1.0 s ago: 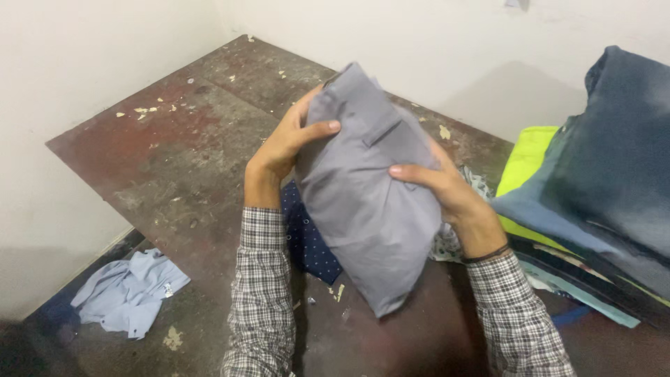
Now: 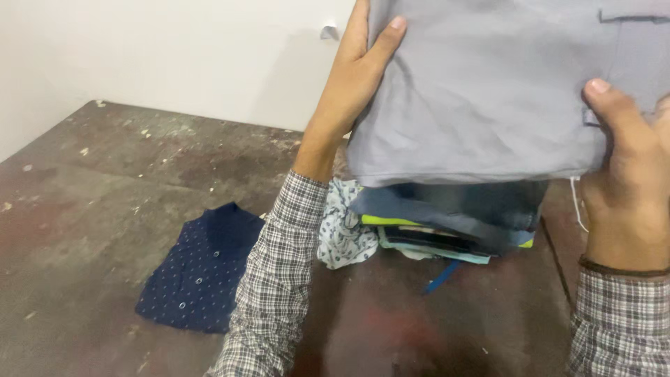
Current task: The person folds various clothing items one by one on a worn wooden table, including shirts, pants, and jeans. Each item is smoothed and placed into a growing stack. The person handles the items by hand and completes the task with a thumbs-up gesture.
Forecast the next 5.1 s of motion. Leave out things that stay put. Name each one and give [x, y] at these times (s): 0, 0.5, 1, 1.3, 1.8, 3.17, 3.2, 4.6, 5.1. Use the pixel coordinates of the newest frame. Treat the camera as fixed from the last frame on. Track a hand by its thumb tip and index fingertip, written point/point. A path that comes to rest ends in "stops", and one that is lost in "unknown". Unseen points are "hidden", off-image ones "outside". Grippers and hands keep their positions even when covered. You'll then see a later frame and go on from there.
folded grey trousers: [492, 84] [493, 132] [480, 143] [478, 130] [470, 110] [443, 175] stops
folded navy dotted shirt: [201, 272] [201, 272] [201, 272] [201, 272] [201, 272] [201, 272] [201, 272] [278, 168] [507, 75]
left hand: [397, 27]/outside [412, 92]/[396, 39] [468, 126]/[456, 84] [473, 107]/[456, 77] [464, 84]/[446, 69] [232, 170]/[225, 154] [223, 179]/[215, 163] [218, 123]/[206, 90] outside/[416, 0]
right hand: [589, 101]/[632, 54] [602, 117]/[658, 96] [488, 137]/[503, 97] [492, 116]/[501, 87] [484, 90]/[489, 74] [253, 223]/[251, 199] [249, 229]/[248, 205] [319, 152]/[349, 91] [610, 14]/[601, 11]

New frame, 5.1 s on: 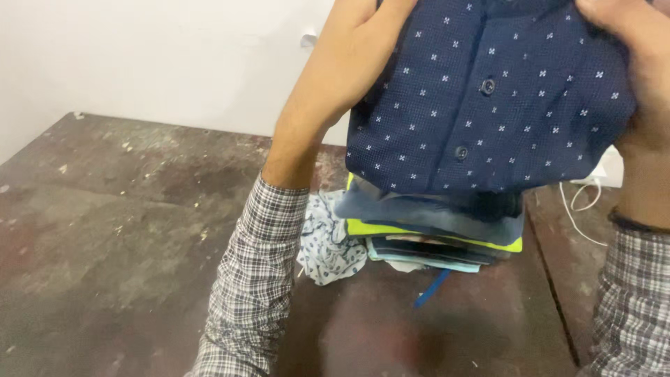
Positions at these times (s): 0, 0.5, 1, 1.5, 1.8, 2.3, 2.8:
folded navy dotted shirt: [490, 84] [475, 132] stops
left hand: outside/[399, 9] [427, 61]/[415, 11] [454, 94]/[441, 58] [457, 82]/[448, 63] [397, 140]/[399, 181] [352, 265]/[359, 299] [356, 267]/[358, 298]
right hand: [590, 21]/[581, 19] [548, 62]/[580, 3] [473, 106]/[483, 68] [507, 84]/[514, 70] [603, 207]/[568, 257] [459, 278]/[442, 309] [441, 279]/[432, 308]

